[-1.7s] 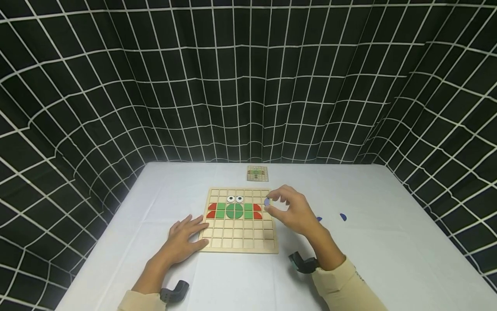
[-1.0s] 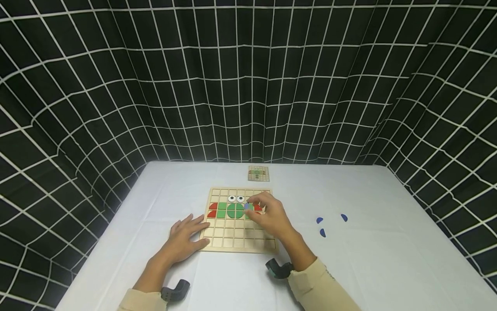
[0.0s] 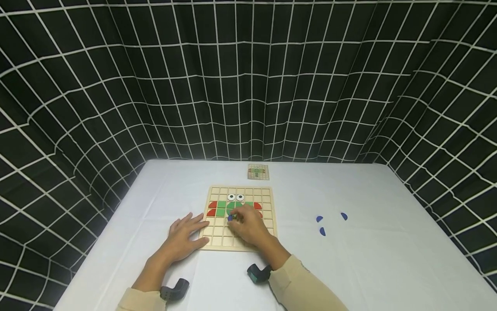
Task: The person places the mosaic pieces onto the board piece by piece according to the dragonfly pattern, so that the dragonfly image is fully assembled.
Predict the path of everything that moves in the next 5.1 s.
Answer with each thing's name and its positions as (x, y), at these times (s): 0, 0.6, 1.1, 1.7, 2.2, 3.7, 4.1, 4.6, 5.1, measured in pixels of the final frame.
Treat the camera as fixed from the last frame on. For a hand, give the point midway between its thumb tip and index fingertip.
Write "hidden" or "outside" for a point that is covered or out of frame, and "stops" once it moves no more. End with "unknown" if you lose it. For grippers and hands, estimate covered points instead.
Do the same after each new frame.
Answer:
right hand: (233, 220) (235, 222) (235, 222) (236, 214) (253, 199) (344, 201) (351, 208) (350, 217) (349, 218)

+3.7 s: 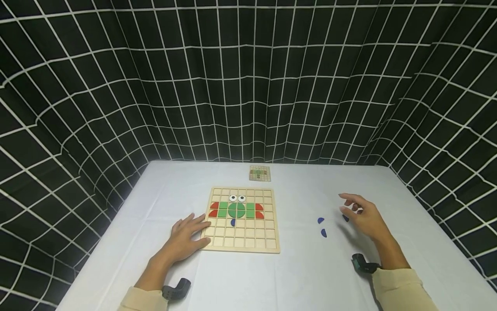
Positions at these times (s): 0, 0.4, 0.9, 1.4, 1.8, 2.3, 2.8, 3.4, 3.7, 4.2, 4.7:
blue semicircle mosaic piece: (346, 218) (346, 218) (347, 217) (348, 218) (350, 212) (342, 205) (324, 204) (299, 203) (287, 204) (269, 208) (250, 214)
right hand: (346, 202) (352, 210) (351, 219) (351, 220) (353, 214) (345, 207) (327, 205) (301, 206) (288, 207) (270, 210) (251, 215)

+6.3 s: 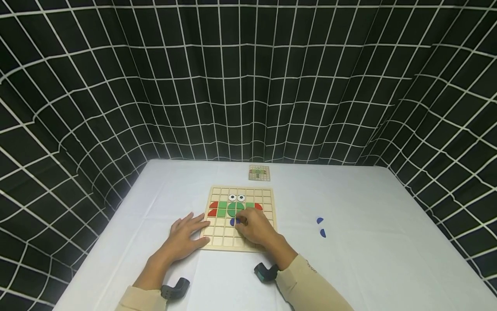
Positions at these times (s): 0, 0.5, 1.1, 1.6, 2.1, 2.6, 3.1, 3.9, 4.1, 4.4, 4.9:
blue semicircle mosaic piece: (319, 220) (319, 220) (319, 220) (319, 220) (319, 220) (319, 220) (321, 219) (321, 217) (316, 213) (308, 207) (289, 205)
right hand: (241, 222) (244, 216) (265, 202) (296, 200) (320, 201) (325, 207) (326, 217) (326, 219) (322, 215) (314, 210) (294, 207)

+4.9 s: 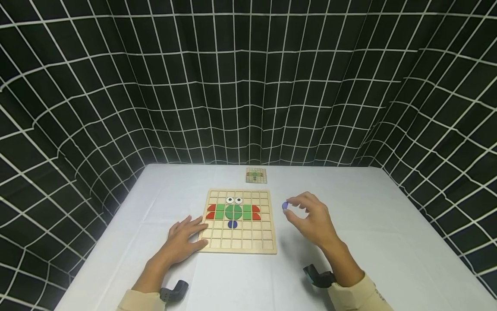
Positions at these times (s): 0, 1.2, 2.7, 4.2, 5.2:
blue semicircle mosaic piece: (285, 205) (234, 222) (229, 232) stops
right hand: (291, 208) (236, 223) (234, 234) (234, 234) (250, 211)

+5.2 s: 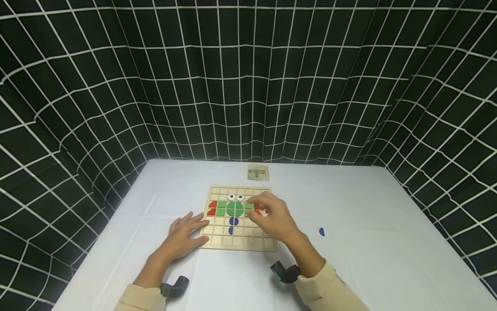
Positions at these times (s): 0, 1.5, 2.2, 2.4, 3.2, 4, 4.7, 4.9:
blue semicircle mosaic piece: (322, 232) (322, 232) (322, 230) (322, 228) (314, 230) (314, 219) (277, 211) (266, 212)
right hand: (252, 209) (325, 218) (324, 230) (322, 230) (318, 232) (317, 221) (280, 214) (268, 214)

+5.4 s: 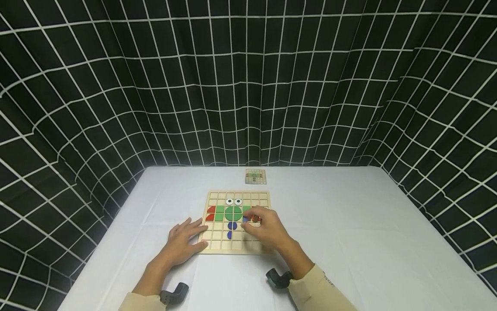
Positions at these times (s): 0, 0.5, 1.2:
blue semicircle mosaic piece: (245, 219) (236, 226) (235, 232)
right hand: (248, 222) (238, 227) (237, 235)

